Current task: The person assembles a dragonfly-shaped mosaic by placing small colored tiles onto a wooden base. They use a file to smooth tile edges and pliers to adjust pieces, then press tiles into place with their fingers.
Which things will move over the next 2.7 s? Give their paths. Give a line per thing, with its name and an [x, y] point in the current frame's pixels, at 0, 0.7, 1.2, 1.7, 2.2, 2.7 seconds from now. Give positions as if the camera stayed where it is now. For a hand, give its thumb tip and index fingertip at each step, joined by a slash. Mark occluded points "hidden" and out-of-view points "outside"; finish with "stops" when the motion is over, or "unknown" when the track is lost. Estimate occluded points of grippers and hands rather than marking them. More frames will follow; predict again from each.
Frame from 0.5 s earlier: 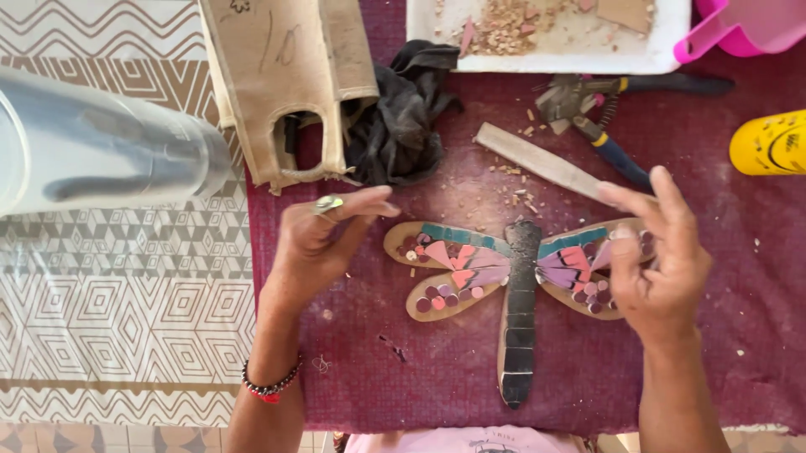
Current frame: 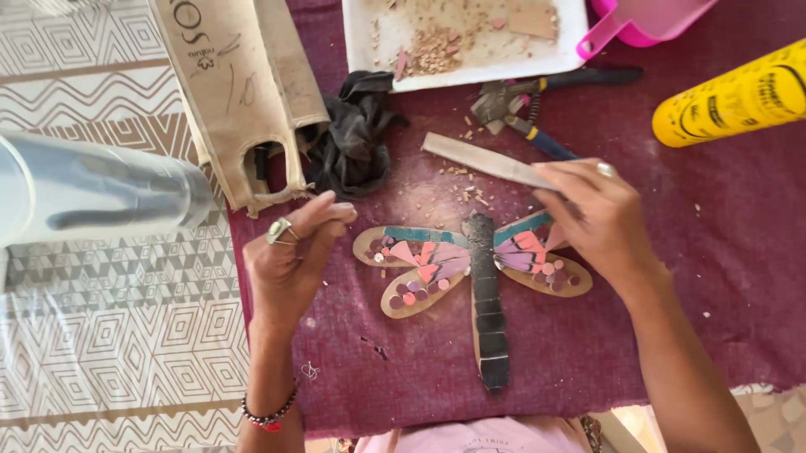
flat metal file: [494, 164] [529, 154] [612, 145] [605, 139] stops
pliers with blue and yellow handles: [529, 108] [529, 108] [529, 108] [529, 108] [539, 106] [570, 125]
green tile piece with beige back: [531, 21] [531, 21] outside outside [443, 23] [461, 24]
left hand: [337, 226]/[331, 191] [389, 201]/[422, 173] [511, 28]/[521, 22] outside [453, 12]/[452, 10] [462, 66]/outside
right hand: [536, 188]/[532, 174] [572, 172]/[564, 158] [614, 174]/[617, 148] [553, 175]/[584, 69] [597, 134]/[602, 91] [606, 134]/[625, 114]

